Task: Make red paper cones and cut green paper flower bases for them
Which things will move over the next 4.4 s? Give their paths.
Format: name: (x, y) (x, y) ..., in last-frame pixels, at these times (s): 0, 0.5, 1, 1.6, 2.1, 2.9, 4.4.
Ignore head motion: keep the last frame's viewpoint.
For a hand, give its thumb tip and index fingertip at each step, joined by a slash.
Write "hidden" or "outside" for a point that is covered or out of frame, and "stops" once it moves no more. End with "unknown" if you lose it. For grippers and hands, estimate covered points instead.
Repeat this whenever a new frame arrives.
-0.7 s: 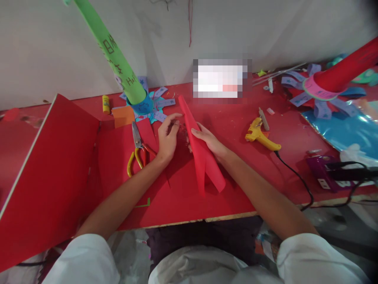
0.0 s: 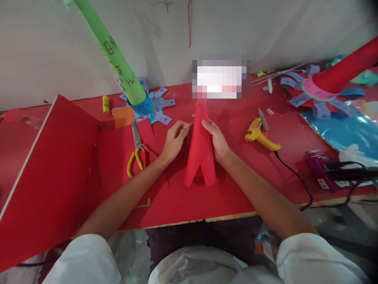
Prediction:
red paper cone: (200, 147) (197, 142) (183, 126) (189, 132) (191, 148) (185, 99) (178, 90)
yellow and red handled scissors: (138, 150) (138, 150) (138, 150) (138, 150) (138, 150) (138, 150) (139, 164)
left hand: (190, 123)/(187, 133) (198, 131)/(196, 119) (182, 118)/(176, 115) (193, 121)/(190, 115) (184, 151)/(195, 129) (184, 114)/(178, 102) (168, 118)/(162, 83)
right hand: (201, 119)/(195, 118) (199, 121)/(198, 119) (191, 130)/(190, 121) (196, 127)/(194, 119) (199, 133)/(187, 131) (220, 110)/(197, 113) (144, 159)/(140, 151)

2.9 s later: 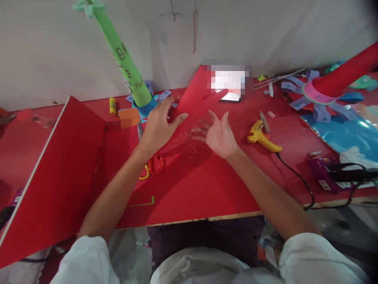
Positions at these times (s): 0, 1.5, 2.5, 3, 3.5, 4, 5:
red paper cone: (190, 101) (185, 92) (160, 83) (161, 84) (172, 88) (179, 97) (183, 101)
yellow and red handled scissors: (146, 156) (144, 163) (217, 142) (218, 134) (223, 135) stops
left hand: (190, 115)/(183, 103) (174, 118)/(170, 86) (173, 103)/(165, 90) (177, 101)/(168, 88) (184, 112)/(175, 93) (183, 118)/(178, 99) (187, 121)/(183, 107)
right hand: (224, 111)/(201, 114) (149, 158)/(145, 151) (203, 155)/(212, 151) (209, 147)/(217, 140) (213, 149)/(221, 142) (214, 148)/(221, 143) (214, 146)/(225, 146)

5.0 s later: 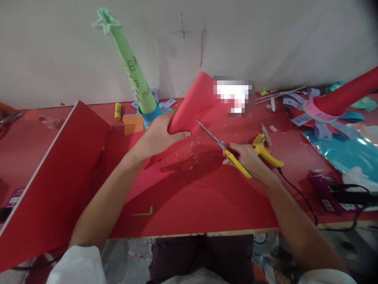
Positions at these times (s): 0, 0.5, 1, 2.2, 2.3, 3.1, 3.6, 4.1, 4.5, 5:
red paper cone: (189, 113) (189, 113) hidden (194, 126) (193, 126) (196, 132) (196, 136) (192, 141) (191, 145) (190, 145)
right hand: (216, 158)/(228, 158) (216, 159)/(233, 159) (215, 161)/(230, 158) (214, 163)/(231, 159) (214, 163)/(232, 160) (215, 166)/(228, 159) (214, 165)/(231, 161) (215, 161)/(235, 159) (213, 164)/(227, 159) (212, 163)/(229, 162)

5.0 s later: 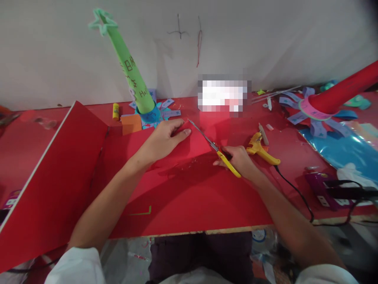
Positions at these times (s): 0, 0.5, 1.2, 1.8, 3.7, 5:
red paper cone: (187, 144) (184, 140) (192, 165) (189, 132) (180, 121) (188, 126)
yellow and red handled scissors: (218, 151) (222, 149) (224, 144) (233, 142) (230, 142) (224, 146)
left hand: (190, 129)/(180, 138) (187, 122)/(179, 129) (196, 178)/(196, 155) (200, 145)/(195, 119) (187, 127)/(189, 110) (193, 140)/(186, 115)
right hand: (209, 162)/(226, 160) (210, 157)/(217, 160) (213, 150)/(216, 157) (225, 144)/(220, 152) (222, 148)/(219, 154) (213, 152)/(221, 154)

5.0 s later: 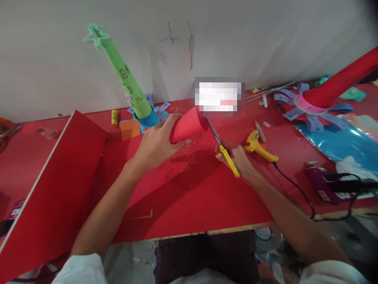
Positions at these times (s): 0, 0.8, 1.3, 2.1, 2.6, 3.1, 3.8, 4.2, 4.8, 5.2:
red paper cone: (184, 129) (183, 128) (181, 131) (181, 135) (181, 122) (182, 126) (181, 120) (183, 128) stops
yellow and red handled scissors: (221, 146) (221, 145) (219, 146) (220, 146) (224, 143) (227, 140) (226, 139) (227, 140) (223, 142) (221, 144)
left hand: (189, 142)/(182, 118) (193, 143)/(182, 119) (189, 149)/(184, 121) (189, 153)/(189, 128) (184, 126)/(182, 113) (191, 138)/(183, 113) (192, 137)/(174, 100) (180, 138)/(185, 118) (194, 142)/(182, 116) (192, 143)/(183, 118)
right hand: (210, 153)/(219, 154) (210, 154)/(225, 156) (210, 156)/(219, 152) (210, 155)/(229, 155) unknown

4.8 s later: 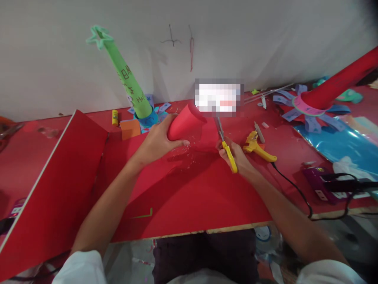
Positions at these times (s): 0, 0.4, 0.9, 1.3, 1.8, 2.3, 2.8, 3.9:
red paper cone: (184, 125) (183, 127) (184, 128) (182, 125) (181, 126) (182, 132) (181, 135) (180, 122)
left hand: (194, 142)/(182, 116) (192, 142)/(182, 118) (189, 142)/(183, 118) (191, 141)/(179, 118) (190, 138)/(180, 117) (188, 143)/(184, 121) (187, 147)/(187, 127) (187, 135)/(178, 104)

